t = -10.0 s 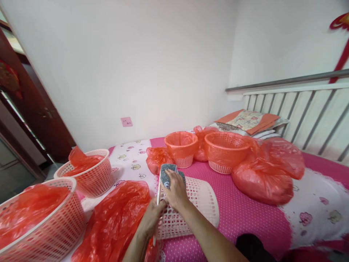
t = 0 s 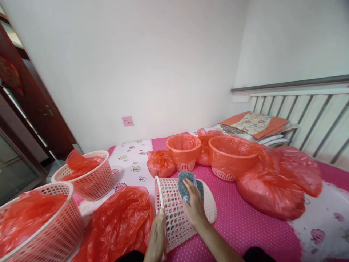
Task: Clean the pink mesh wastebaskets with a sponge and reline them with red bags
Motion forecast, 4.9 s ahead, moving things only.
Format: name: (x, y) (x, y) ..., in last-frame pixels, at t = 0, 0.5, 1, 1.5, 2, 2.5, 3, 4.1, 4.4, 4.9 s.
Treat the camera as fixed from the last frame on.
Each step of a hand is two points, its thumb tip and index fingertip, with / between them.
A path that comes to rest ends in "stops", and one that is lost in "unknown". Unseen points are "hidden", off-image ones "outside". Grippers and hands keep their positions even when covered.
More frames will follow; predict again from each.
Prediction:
pink mesh wastebasket: (184, 210) (185, 209) (186, 208) (185, 206) (185, 205) (185, 208) (187, 209) (188, 214) stops
gray-green speckled sponge: (189, 187) (171, 193) (173, 203) (176, 219) (185, 239) (213, 231) (236, 232) (210, 187) (195, 187) (175, 201)
left hand: (164, 206)/(174, 205) (162, 209)/(168, 204) (162, 206)/(166, 203) (159, 205)/(169, 204) (160, 202)/(169, 204) (163, 203)/(170, 204) (170, 206)/(171, 200) (181, 229)/(181, 220) (183, 231)/(183, 219) (184, 235)/(182, 222)
right hand: (185, 197)/(183, 180) (167, 207)/(164, 188) (170, 221)/(165, 199) (176, 245)/(167, 217) outside/(175, 244) (217, 249)/(205, 228) (232, 222)/(229, 217) (205, 191)/(204, 182) (188, 191)/(188, 180) (173, 223)/(165, 196)

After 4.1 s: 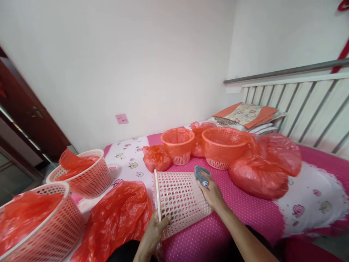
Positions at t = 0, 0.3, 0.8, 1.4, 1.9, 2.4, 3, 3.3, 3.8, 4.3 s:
pink mesh wastebasket: (181, 202) (182, 202) (183, 201) (183, 200) (183, 201) (188, 198) (187, 201) (188, 201) (188, 199) (178, 197)
gray-green speckled sponge: (202, 176) (188, 177) (168, 191) (174, 215) (218, 197) (232, 202) (206, 180) (185, 178) (173, 201) (186, 197)
left hand: (174, 215)/(175, 208) (175, 217)/(177, 207) (177, 220)/(176, 210) (176, 218)/(177, 205) (175, 219)/(176, 207) (174, 196)/(173, 196) (180, 216)/(181, 210) (181, 222)/(180, 211) (179, 218)/(177, 215) (149, 185)/(150, 193)
right hand: (197, 180)/(197, 172) (181, 182)/(181, 171) (168, 211)/(159, 187) (180, 235)/(165, 215) (223, 209)/(214, 192) (231, 195)/(228, 188) (203, 185)/(202, 174) (182, 188)/(179, 172) (174, 220)/(164, 196) unknown

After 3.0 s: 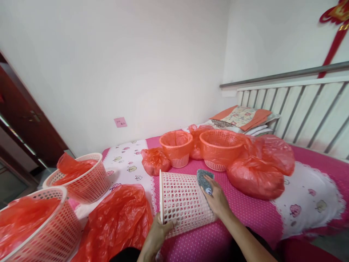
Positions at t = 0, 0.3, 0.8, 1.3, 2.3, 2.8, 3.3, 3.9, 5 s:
pink mesh wastebasket: (186, 202) (187, 202) (187, 201) (177, 198) (178, 207) (175, 206) (172, 203) (173, 209) (173, 203)
gray-green speckled sponge: (205, 181) (184, 180) (172, 203) (185, 199) (215, 189) (176, 204) (220, 233) (197, 183) (228, 194)
left hand: (180, 218)/(180, 212) (181, 224)/(179, 212) (179, 219)/(177, 217) (148, 187)/(150, 195) (148, 178)/(151, 190) stops
right hand: (201, 186)/(201, 176) (181, 190)/(178, 174) (174, 222)/(163, 198) unknown

